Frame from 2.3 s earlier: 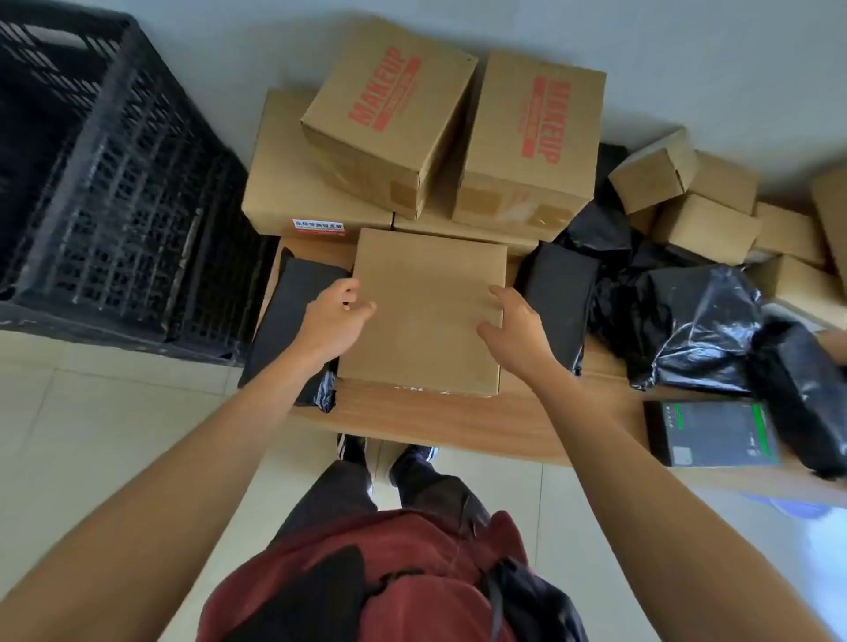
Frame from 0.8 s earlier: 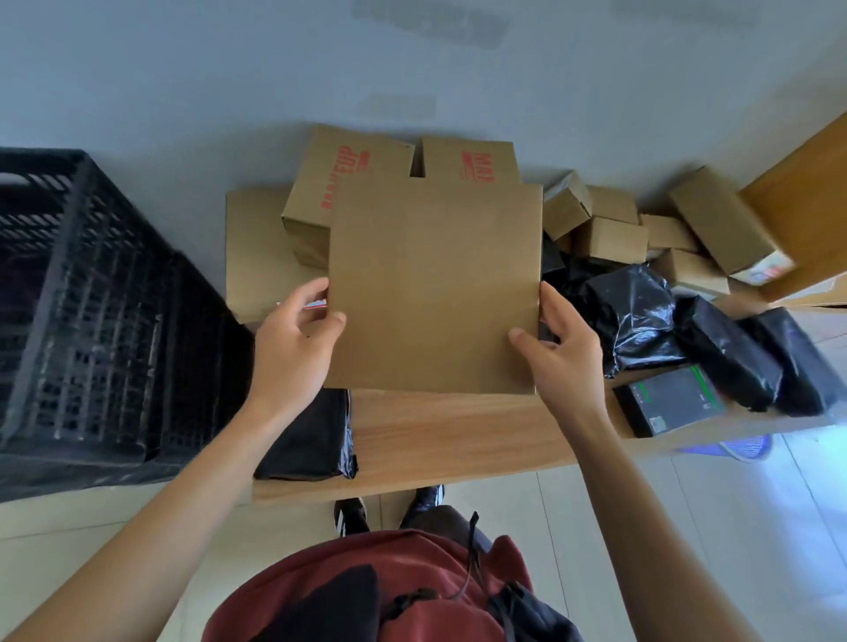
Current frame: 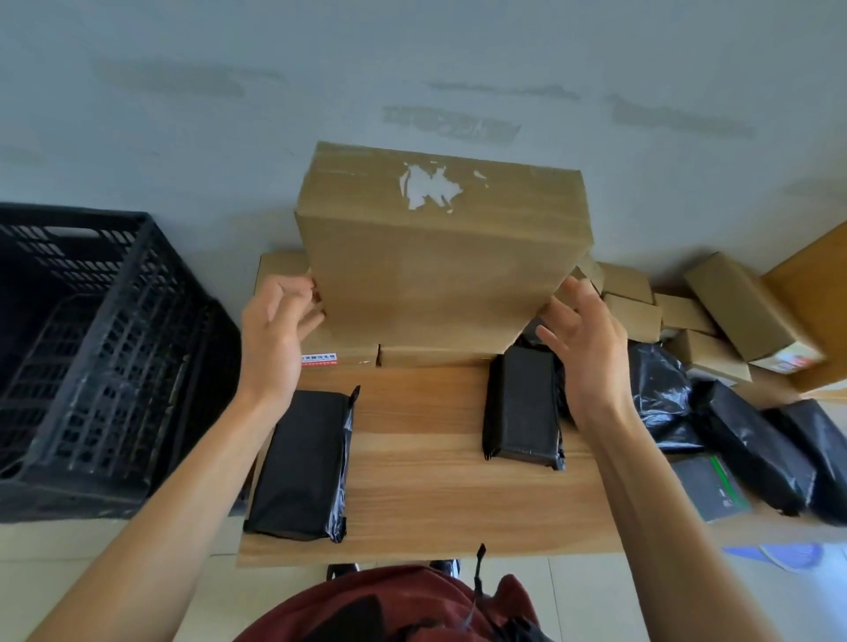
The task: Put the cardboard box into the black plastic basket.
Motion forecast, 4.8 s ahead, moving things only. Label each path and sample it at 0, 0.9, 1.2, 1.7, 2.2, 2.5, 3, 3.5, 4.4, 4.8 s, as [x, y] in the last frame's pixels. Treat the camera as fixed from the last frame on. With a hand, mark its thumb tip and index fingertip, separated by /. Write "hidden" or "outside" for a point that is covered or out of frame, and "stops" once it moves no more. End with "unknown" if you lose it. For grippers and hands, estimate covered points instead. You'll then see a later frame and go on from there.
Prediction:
plain cardboard box with shipping label: [443, 245] [434, 265] [415, 260] [458, 227] [502, 244] [508, 254] [454, 276] [206, 353] outside outside
left hand: [309, 294]/[317, 297] [269, 222]/[338, 247] [320, 273]/[335, 267] [377, 319]/[335, 255] [430, 320]/[381, 256] [439, 327]/[387, 267] [378, 363]/[325, 309] [111, 491]/[14, 446] outside outside
right hand: [577, 286]/[544, 274] [554, 310]/[538, 258] [548, 324]/[525, 276] [562, 286]/[541, 275] [583, 305]/[610, 266] [577, 318]/[609, 274] [529, 323]/[541, 282] [323, 389]/[337, 335] outside outside

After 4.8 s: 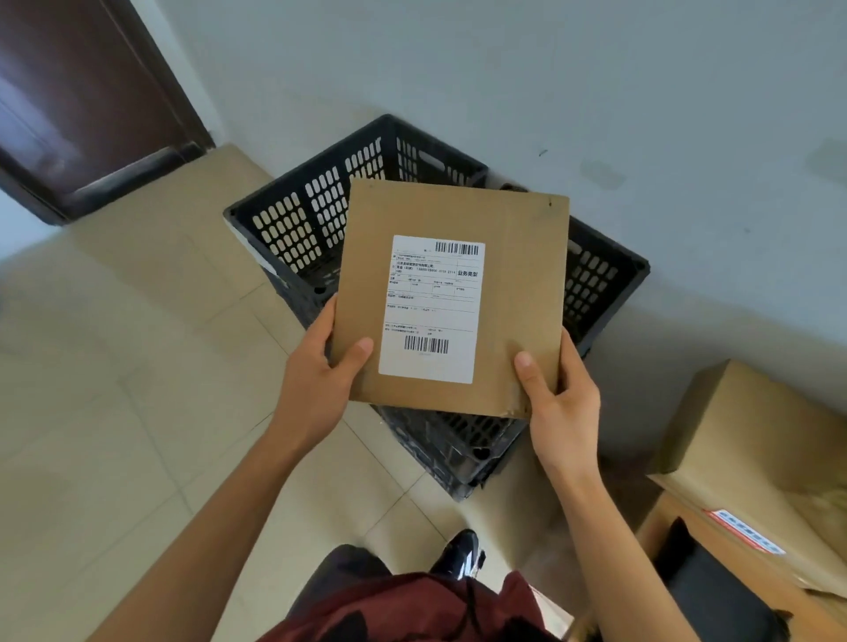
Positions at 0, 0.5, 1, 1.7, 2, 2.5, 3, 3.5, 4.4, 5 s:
plain cardboard box with shipping label: [453, 298] [492, 272] [508, 290] [512, 307] [511, 307] [506, 307] [503, 308] [496, 307] stops
left hand: [363, 336]/[344, 286] [424, 280]/[416, 235] [449, 275]/[452, 241] [461, 298]/[454, 280] [448, 307]/[452, 290] [456, 329]/[454, 303] [456, 334]/[458, 324] [461, 292]/[468, 289] [548, 337]/[576, 326] outside
right hand: [524, 352]/[549, 317] [535, 303]/[560, 295] [525, 326]/[545, 326] [525, 338]/[552, 345] [526, 339]/[550, 343] [519, 344]/[545, 348] [510, 346]/[538, 344] [508, 331]/[532, 317] [613, 436]/[657, 427] outside

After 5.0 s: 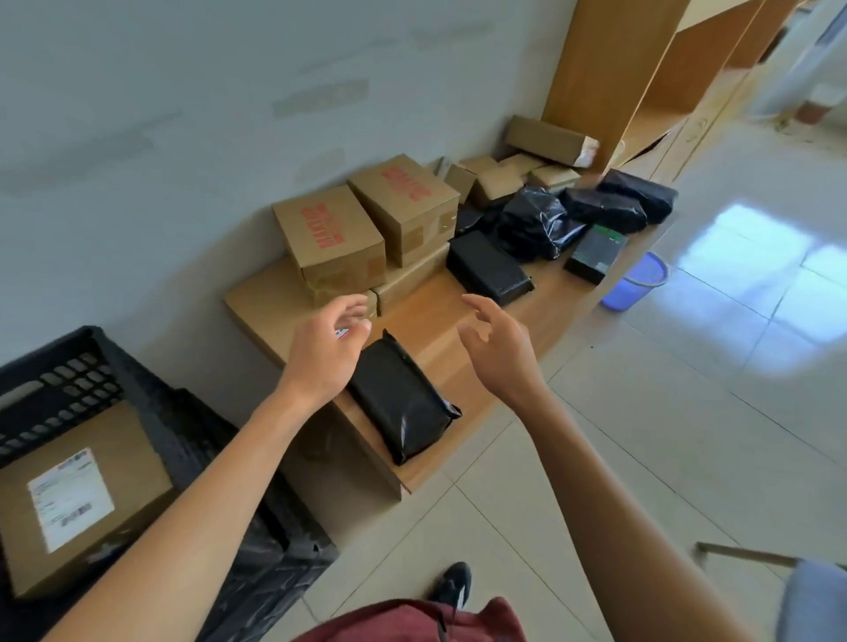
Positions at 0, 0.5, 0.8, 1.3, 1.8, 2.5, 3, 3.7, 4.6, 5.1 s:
plain cardboard box with shipping label and red-blue sticker: [275, 307] [275, 307] [275, 307] [275, 307] [275, 307] [293, 312] [300, 315] [242, 347] [223, 345] [267, 281]
cardboard box with red MAKEUP print: [331, 244] [331, 244] [331, 244] [331, 244] [331, 244] [339, 235] [344, 236] [348, 252] [320, 287] hidden
left hand: [364, 319]/[368, 297] [425, 287]/[428, 271] [390, 267]/[390, 253] [317, 285]/[314, 276] [287, 342]/[279, 330] [299, 336]/[269, 339] [303, 339]/[269, 338] [219, 401]/[190, 404] [193, 419]/[164, 420] [237, 339]/[207, 339]
right hand: [465, 323]/[465, 294] [513, 290]/[512, 266] [465, 260]/[460, 239] [397, 265]/[386, 250] [353, 305]/[340, 292] [341, 269]/[316, 247] [359, 269]/[334, 242] [376, 278]/[349, 260] [342, 313]/[321, 304] [334, 255]/[324, 251]

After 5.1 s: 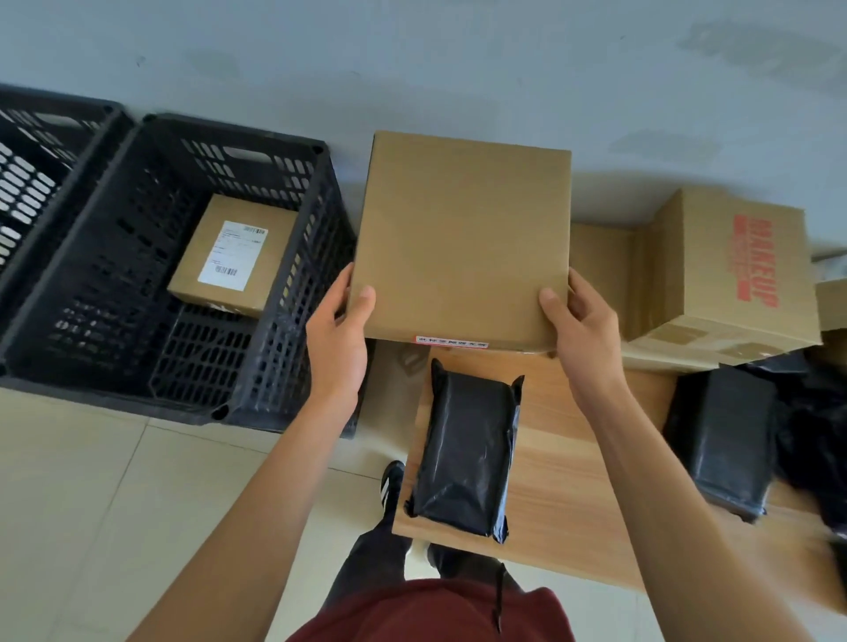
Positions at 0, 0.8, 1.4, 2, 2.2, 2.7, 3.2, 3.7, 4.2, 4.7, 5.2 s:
plain cardboard box with shipping label and red-blue sticker: [463, 241] [619, 267] [598, 319] [552, 280] [555, 276] [586, 354] [581, 271] [558, 269] [433, 290] [182, 333] [53, 302]
left hand: [368, 288]/[352, 260] [445, 274]/[471, 281] [442, 280]/[477, 278] [459, 327]/[449, 265] [452, 328]/[436, 259] [469, 342]/[465, 278] [457, 316]/[408, 263] [462, 361]/[423, 291] [359, 395]/[305, 332] [132, 445]/[65, 386] [12, 401]/outside
right hand: [548, 289]/[545, 268] [757, 326]/[714, 323] [723, 337]/[691, 330] [656, 364]/[664, 304] [654, 373]/[663, 317] [742, 328]/[718, 298] [726, 324]/[719, 303] [651, 359]/[659, 339] [548, 363]/[550, 329] [332, 391]/[344, 345] [206, 365]/[213, 325]

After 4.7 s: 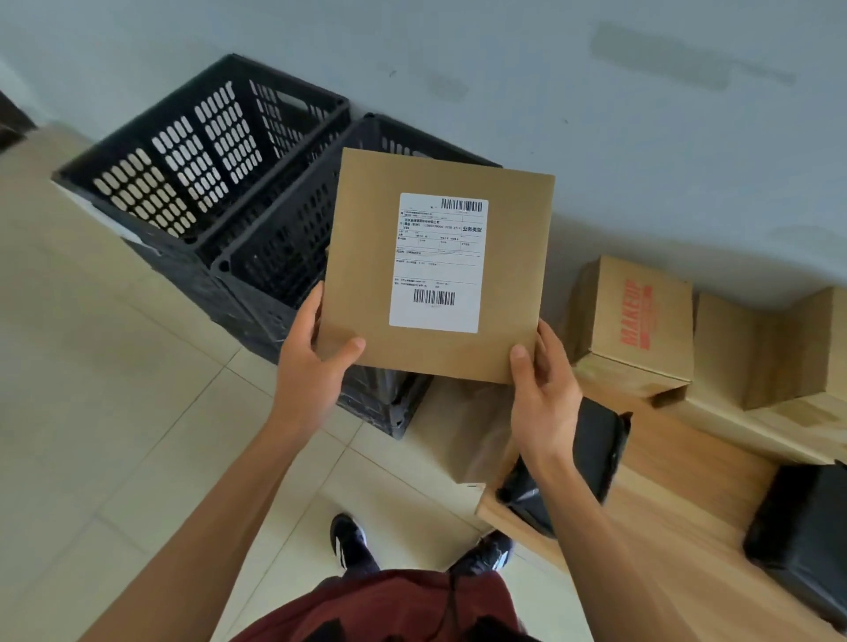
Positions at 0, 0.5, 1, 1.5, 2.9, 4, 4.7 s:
plain cardboard box with shipping label and red-blue sticker: [437, 266] [368, 229] [377, 203] [392, 203] [394, 219] stops
left hand: [359, 341]/[328, 281] [279, 283]/[253, 232] [306, 219]/[291, 187] [325, 200]/[318, 173] [342, 257]/[355, 232] [363, 214]/[371, 186] [478, 312]/[508, 279]
right hand: [524, 348]/[537, 317] [429, 299]/[440, 271] [428, 241]/[444, 229] [421, 232]/[442, 226] [414, 254]/[435, 245] [414, 219]/[429, 204] [564, 376]/[597, 362]

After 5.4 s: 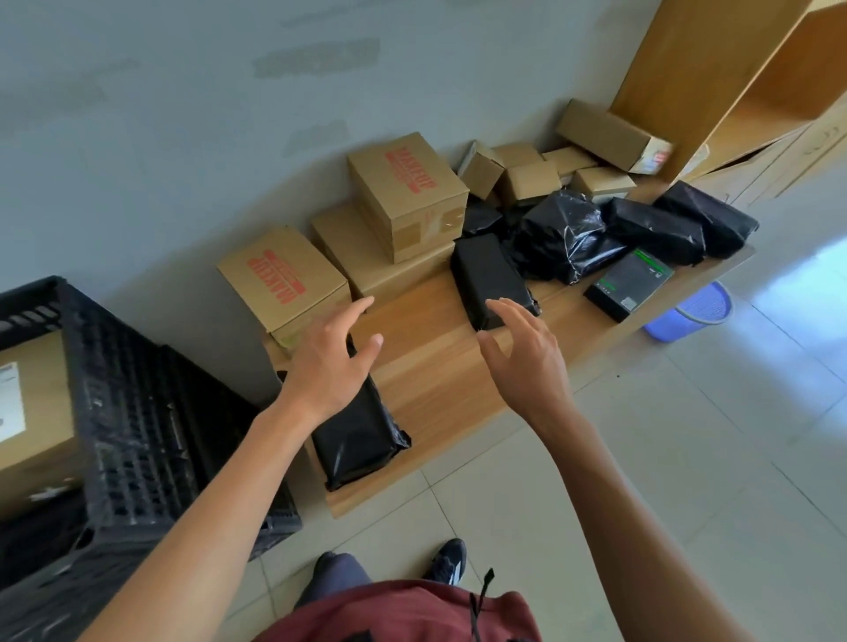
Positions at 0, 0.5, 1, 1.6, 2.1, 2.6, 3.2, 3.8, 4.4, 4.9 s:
cardboard box with red MAKEUP print: [409, 193] [409, 193] [409, 193] [407, 186] [407, 226] [415, 286] [428, 327] stops
plain cardboard box: [364, 254] [364, 254] [364, 254] [364, 254] [364, 254] [364, 254] [364, 254] [364, 254] [381, 238] [378, 242]
left hand: [378, 332]/[370, 294] [418, 274]/[406, 244] [405, 214]/[390, 191] [411, 214]/[384, 195] [417, 264]/[395, 240] [430, 343]/[403, 315] [432, 379]/[409, 358] [382, 281]/[359, 268] [364, 245]/[338, 238] [360, 245]/[329, 237]
right hand: [483, 333]/[489, 301] [513, 270]/[518, 241] [487, 207]/[489, 180] [465, 197]/[457, 174] [476, 235]/[462, 218] [493, 299]/[476, 282] [506, 343]/[487, 334] [471, 245]/[462, 232] [438, 230]/[427, 207] [422, 224]/[417, 202]

